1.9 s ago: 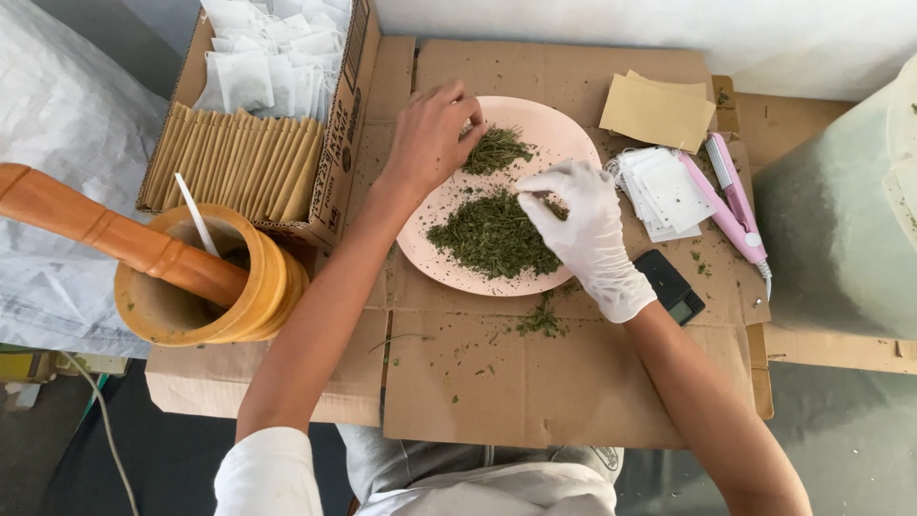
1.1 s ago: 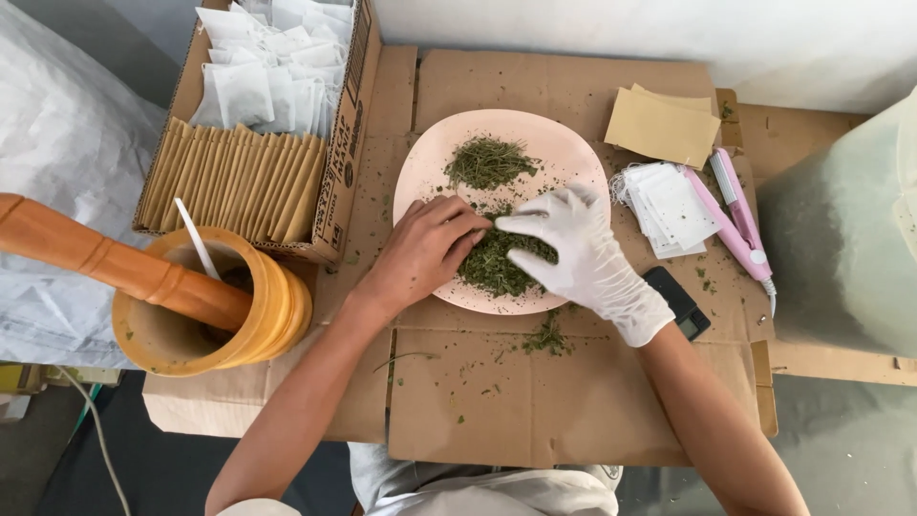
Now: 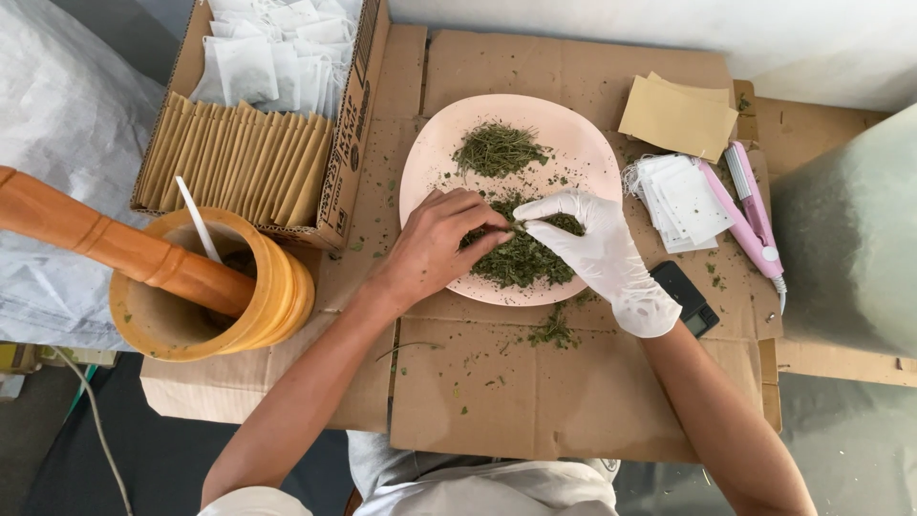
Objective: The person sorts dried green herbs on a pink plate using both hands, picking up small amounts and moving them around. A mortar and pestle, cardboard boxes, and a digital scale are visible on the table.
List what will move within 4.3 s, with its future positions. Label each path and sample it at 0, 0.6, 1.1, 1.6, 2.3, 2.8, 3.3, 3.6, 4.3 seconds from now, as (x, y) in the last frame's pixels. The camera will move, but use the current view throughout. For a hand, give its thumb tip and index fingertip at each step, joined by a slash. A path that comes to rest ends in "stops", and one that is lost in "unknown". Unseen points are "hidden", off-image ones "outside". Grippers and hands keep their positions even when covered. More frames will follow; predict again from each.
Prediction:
left hand: (500, 234)/(506, 229) (482, 177)/(487, 177) (488, 147)/(490, 123) (479, 229)/(488, 217) (487, 241)/(490, 237) (501, 236)/(507, 234) (506, 232)/(508, 236) (499, 225)/(501, 232) (500, 122)/(504, 116)
right hand: (528, 228)/(522, 215) (552, 216)/(531, 198) (525, 235)/(534, 206) (528, 231)/(520, 211) (518, 236)/(515, 218) (508, 236)/(511, 226) (514, 229)/(517, 228) (519, 225)/(521, 227) (553, 219)/(549, 213)

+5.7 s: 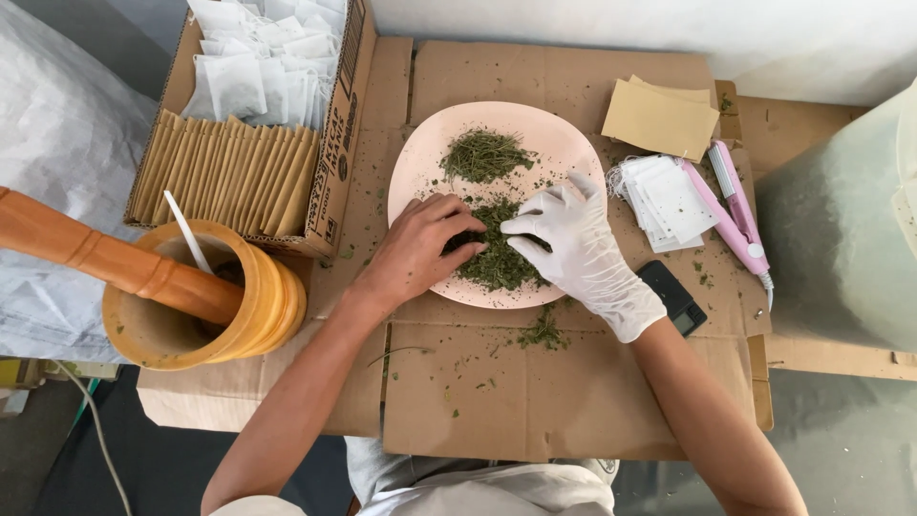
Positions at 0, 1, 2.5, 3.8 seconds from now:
left hand: (478, 246)/(482, 234) (492, 248)/(491, 235) (469, 140)/(467, 136) (479, 233)/(486, 225)

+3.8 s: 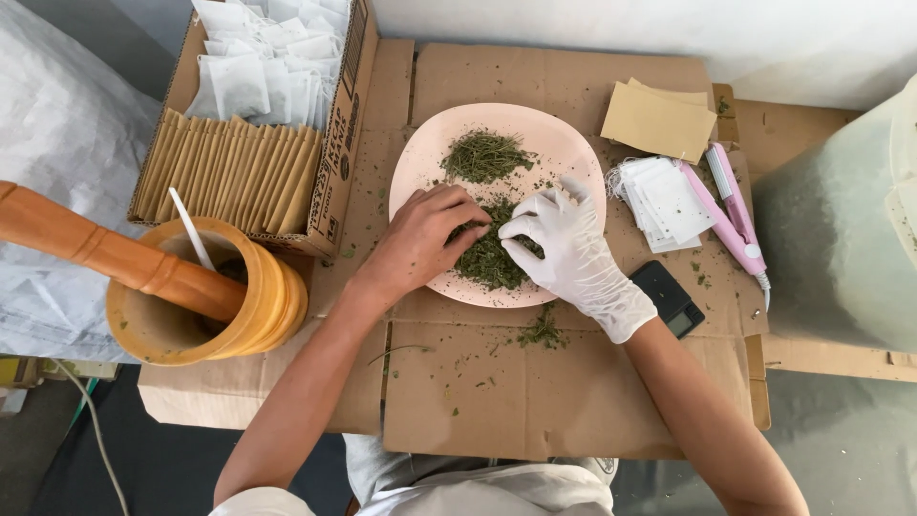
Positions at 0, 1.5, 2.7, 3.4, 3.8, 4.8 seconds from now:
left hand: (480, 231)/(487, 224) (490, 232)/(497, 231) (453, 225)/(462, 215) (455, 227)/(464, 220) (459, 229)/(467, 221) (479, 239)/(481, 238)
right hand: (502, 238)/(506, 236) (509, 231)/(512, 235) (508, 243)/(511, 226) (530, 226)/(514, 213) (496, 250)/(506, 247) (490, 234)/(497, 238)

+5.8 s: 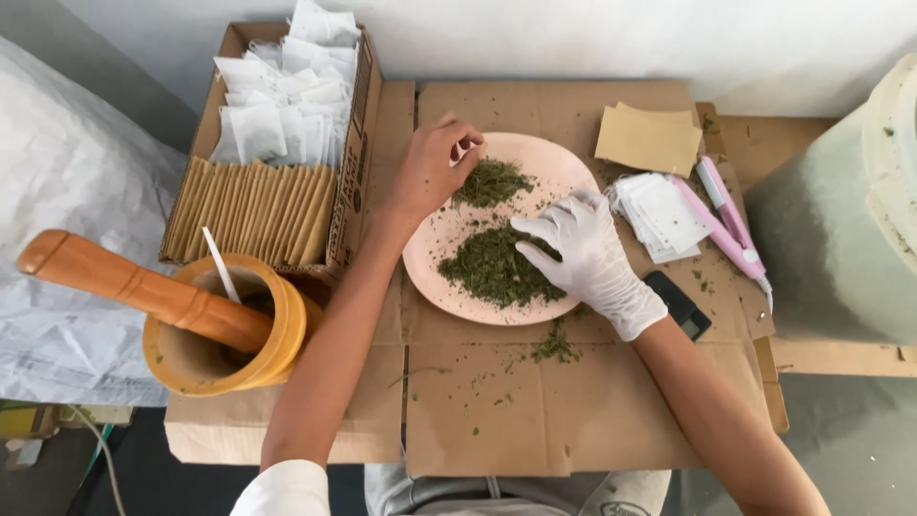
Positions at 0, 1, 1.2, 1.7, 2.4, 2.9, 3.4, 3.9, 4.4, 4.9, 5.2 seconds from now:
left hand: (473, 147)/(479, 141) (497, 255)/(503, 246) (491, 254)/(497, 241) (488, 256)/(491, 253) (485, 248)/(488, 242) (499, 252)/(501, 243) (498, 238)/(502, 243) (480, 203)/(481, 212) (470, 158)/(463, 158) (479, 242)/(481, 230) (478, 247)/(481, 235)
right hand: (516, 237)/(509, 216) (520, 245)/(512, 238) (531, 234)/(523, 227) (523, 237)/(523, 242) (504, 252)/(506, 251) (509, 243)/(508, 239) (511, 241)/(512, 241) (518, 226)/(514, 224) (523, 227)/(526, 220) (509, 247)/(513, 243) (525, 246)/(515, 228)

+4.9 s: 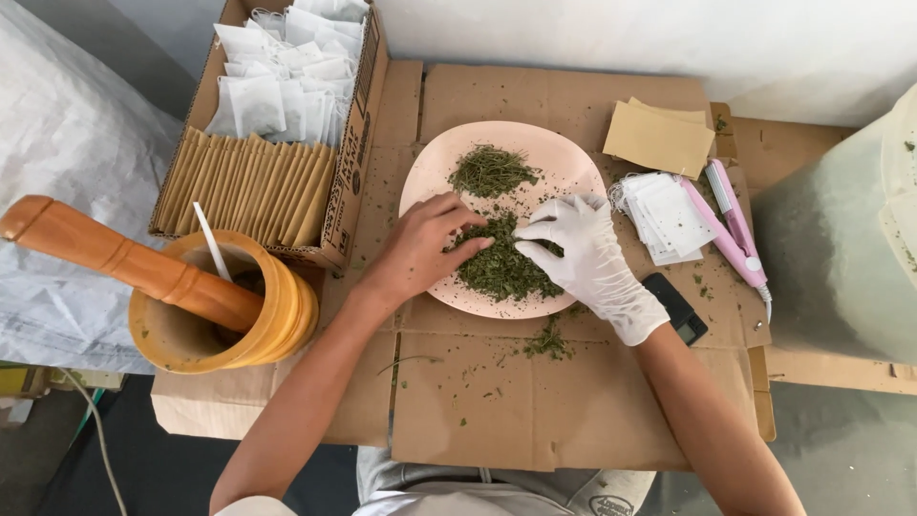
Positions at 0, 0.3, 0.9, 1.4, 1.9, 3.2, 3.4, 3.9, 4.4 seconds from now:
left hand: (483, 238)/(486, 225) (482, 243)/(485, 230) (498, 254)/(499, 239) (493, 250)/(498, 251) (475, 192)/(479, 200) (481, 255)/(482, 249) (481, 255)/(483, 252) (481, 245)/(485, 241) (489, 252)/(494, 243)
right hand: (513, 244)/(519, 241) (531, 244)/(521, 225) (518, 244)/(520, 240) (509, 248)/(511, 245) (522, 234)/(526, 231) (504, 267)/(504, 239) (515, 250)/(512, 245) (512, 252)/(510, 240) (511, 243)/(512, 241)

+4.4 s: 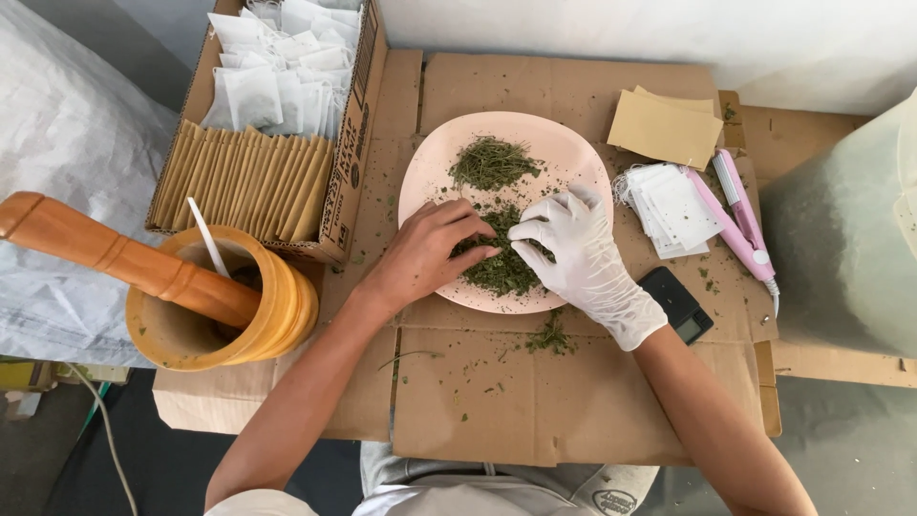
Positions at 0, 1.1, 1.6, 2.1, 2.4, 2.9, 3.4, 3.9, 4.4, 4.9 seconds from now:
left hand: (489, 248)/(494, 238) (479, 145)/(479, 148) (474, 191)/(476, 188) (484, 254)/(487, 243) (482, 248)/(482, 247) (479, 245)/(477, 246) (481, 247)/(481, 244) (481, 248)/(481, 243) (495, 250)/(500, 242) (492, 246)/(499, 243)
right hand: (511, 238)/(512, 237) (515, 236)/(518, 224) (495, 267)/(502, 238) (507, 248)/(505, 238) (511, 235)/(508, 235) (535, 247)/(541, 224) (535, 245)/(537, 233) (532, 249)/(534, 239) (525, 242)/(527, 238) (520, 236)/(521, 227)

